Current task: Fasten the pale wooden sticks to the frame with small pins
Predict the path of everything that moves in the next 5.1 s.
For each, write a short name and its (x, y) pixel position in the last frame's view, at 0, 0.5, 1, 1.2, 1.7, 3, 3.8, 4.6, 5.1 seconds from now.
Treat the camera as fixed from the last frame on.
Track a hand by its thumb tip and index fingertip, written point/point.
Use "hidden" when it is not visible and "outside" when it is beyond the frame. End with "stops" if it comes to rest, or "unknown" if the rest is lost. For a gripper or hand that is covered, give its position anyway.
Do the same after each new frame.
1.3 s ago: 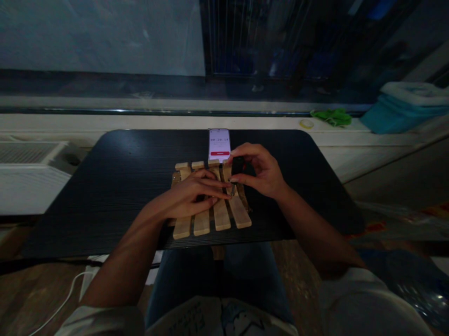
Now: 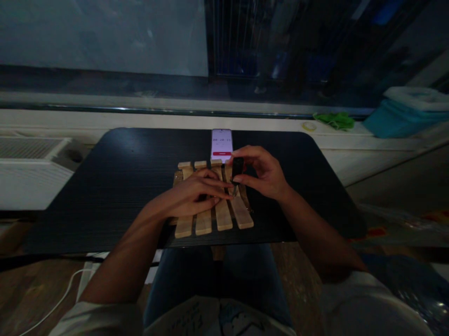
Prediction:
right hand: (233, 182)/(232, 156) (230, 182)/(229, 160) (233, 181)/(226, 162) (242, 173)/(226, 155) (238, 176)/(229, 154) (231, 181)/(230, 157) (237, 177)/(228, 156) (234, 182)/(230, 158) (233, 183)/(229, 159)

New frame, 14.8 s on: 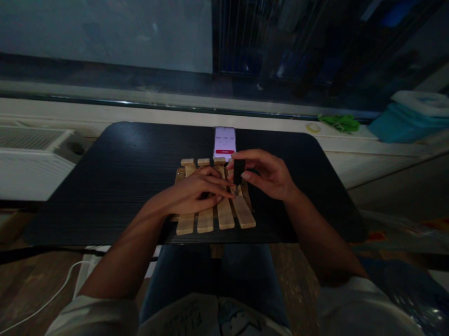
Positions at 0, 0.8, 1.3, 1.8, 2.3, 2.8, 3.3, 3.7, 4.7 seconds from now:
right hand: (242, 177)/(231, 158) (236, 184)/(232, 156) (233, 184)/(229, 163) (243, 177)/(233, 158) (239, 182)/(232, 158) (238, 184)/(232, 160) (237, 187)/(231, 159) (236, 186)/(230, 164) (241, 184)/(233, 160)

